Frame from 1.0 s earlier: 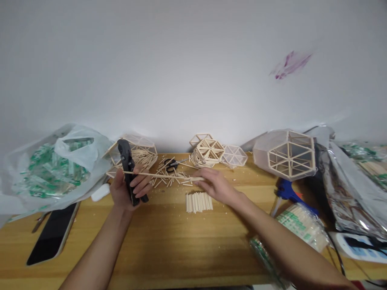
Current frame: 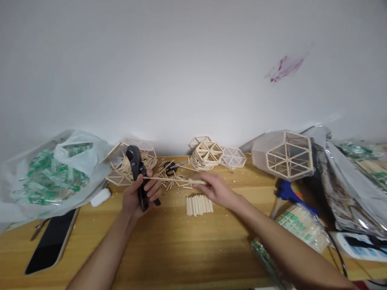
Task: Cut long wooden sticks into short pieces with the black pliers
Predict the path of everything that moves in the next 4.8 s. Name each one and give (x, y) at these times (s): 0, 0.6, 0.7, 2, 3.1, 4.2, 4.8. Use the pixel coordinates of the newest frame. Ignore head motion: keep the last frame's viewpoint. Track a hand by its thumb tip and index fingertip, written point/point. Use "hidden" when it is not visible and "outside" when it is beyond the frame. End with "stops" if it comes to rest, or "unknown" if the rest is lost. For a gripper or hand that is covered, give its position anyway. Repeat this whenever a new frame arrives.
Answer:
black pliers: (138, 175) (171, 176) (173, 178) (181, 183) (167, 176) (182, 181) (180, 188)
long thin wooden stick: (172, 180) (179, 153) (176, 158) (173, 165) (175, 168) (179, 163) (175, 166)
flat wooden measuring strip: (198, 182) (196, 169) (193, 172) (201, 179) (199, 180) hidden hidden
left hand: (144, 177)/(149, 177) (175, 186)/(170, 178) (176, 187)/(171, 178) (179, 191)/(182, 173) (170, 182)/(165, 183) (177, 188)/(177, 182) (176, 193)/(178, 186)
right hand: (194, 186)/(189, 181) (199, 174)/(194, 173) (197, 176)/(192, 174) (196, 179)/(202, 190) (197, 181)/(196, 182) (194, 180)/(197, 189) (195, 186)/(195, 196)

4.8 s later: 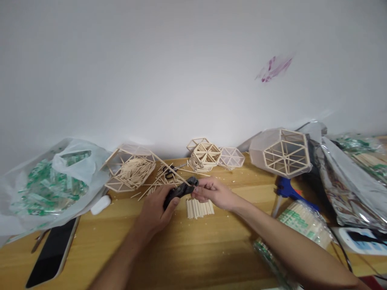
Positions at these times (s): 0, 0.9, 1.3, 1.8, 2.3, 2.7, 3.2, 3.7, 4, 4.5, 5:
black pliers: (180, 191) (182, 190) (182, 193) (181, 192) (186, 199) (182, 196) (164, 178) (158, 180) (153, 179) stops
long thin wooden stick: (172, 169) (172, 171) (172, 173) (174, 170) (189, 175) (194, 173) (186, 182) (175, 199) stops
left hand: (176, 196)/(177, 189) (178, 196)/(180, 188) (178, 199)/(180, 194) (177, 197)/(174, 200) (185, 201)/(177, 203) (183, 197)/(174, 203) (171, 187)/(167, 195) (173, 188)/(167, 196) (168, 183)/(167, 188) stops
right hand: (193, 189)/(194, 199) (193, 188)/(191, 197) (194, 193)/(197, 203) (192, 191)/(192, 201) (194, 189)/(192, 191) (195, 185)/(196, 187) (186, 194)/(190, 196) (176, 213)/(184, 214) (186, 211)/(190, 206) (201, 199)/(203, 199) (200, 199)/(202, 200)

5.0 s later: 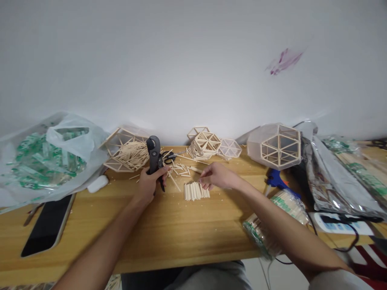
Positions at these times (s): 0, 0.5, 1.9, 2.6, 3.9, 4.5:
black pliers: (154, 160) (154, 160) (166, 164) (180, 171) stops
long thin wooden stick: (173, 180) (171, 179) (206, 177) (204, 178) (201, 173) (199, 172)
left hand: (170, 166)/(168, 170) (169, 165)/(167, 169) (171, 170)/(167, 176) (175, 178)/(171, 176) stops
right hand: (198, 183)/(200, 184) (195, 183)/(201, 185) (194, 161)/(195, 167) (192, 164)/(194, 168) stops

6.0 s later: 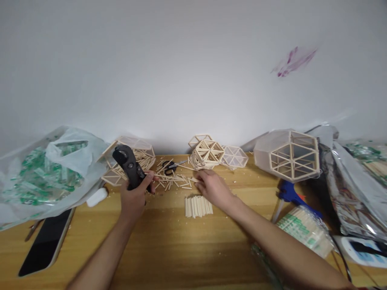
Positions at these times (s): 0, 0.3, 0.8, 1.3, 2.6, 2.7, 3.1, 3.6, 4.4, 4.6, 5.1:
black pliers: (131, 168) (126, 168) (127, 168) (140, 169) (169, 176) (170, 177) (172, 178) (177, 183) (177, 183) (176, 183) (162, 175)
long thin wooden stick: (172, 178) (168, 176) (169, 180) (171, 179) (184, 159) (180, 163) (177, 165) (175, 169) (175, 169) (174, 169) (169, 167)
flat wooden measuring strip: hidden (191, 175) (188, 184) (188, 184) (192, 169) (190, 173) (189, 174) hidden hidden hidden (195, 178)
left hand: (154, 172)/(152, 173) (150, 170)/(148, 173) (153, 172)/(150, 177) (159, 175)/(158, 178) (169, 182)/(167, 169) (169, 183)/(169, 169) (171, 186)/(173, 168) (174, 190)/(178, 174) (175, 190)/(179, 174) (173, 190)/(178, 175) (165, 181)/(160, 187)
right hand: (199, 182)/(196, 181) (194, 177)/(190, 178) (189, 183)/(181, 183) (186, 184)/(182, 185) (196, 172)/(193, 181) (194, 175)/(192, 184) (193, 176)/(193, 187) (192, 179)/(198, 191) (192, 179)/(201, 191) (191, 178)/(199, 191) (192, 179)/(191, 181)

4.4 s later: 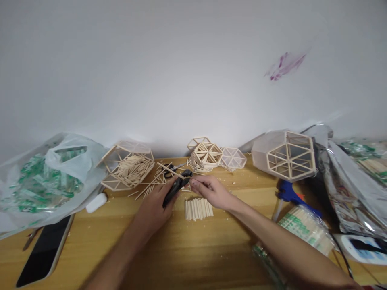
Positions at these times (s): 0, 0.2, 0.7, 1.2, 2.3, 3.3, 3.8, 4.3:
black pliers: (177, 186) (176, 186) (162, 178) (176, 187) (177, 192) (184, 200) (157, 176) (162, 178)
long thin wooden stick: (174, 172) (174, 172) (168, 170) (176, 171) (173, 176) (189, 183) (186, 189) (178, 203)
left hand: (175, 193)/(178, 177) (172, 193)/(178, 178) (165, 184)/(160, 190) (174, 190)/(170, 197) (172, 198)/(171, 200) (182, 203)/(172, 209) (166, 184)/(164, 194) (174, 192)/(173, 192)
right hand: (191, 181)/(201, 193) (190, 181)/(199, 194) (192, 181)/(190, 183) (190, 180)/(190, 188) (190, 193)/(194, 201) (190, 191)/(192, 190) (184, 197)/(187, 197) (178, 220)/(186, 218)

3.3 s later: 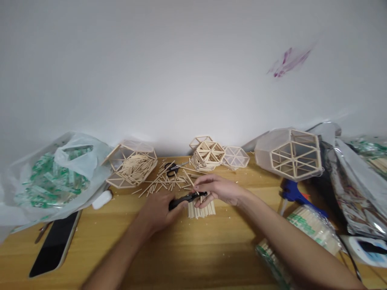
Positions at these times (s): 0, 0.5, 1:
black pliers: (186, 199) (159, 175) (164, 176)
long thin wooden stick: (190, 181) (187, 187) (180, 201)
left hand: (184, 202)/(174, 208) (168, 182)/(166, 192) (175, 190)/(175, 191)
right hand: (192, 189)/(193, 189) (185, 196)/(189, 196) (179, 218)/(187, 216)

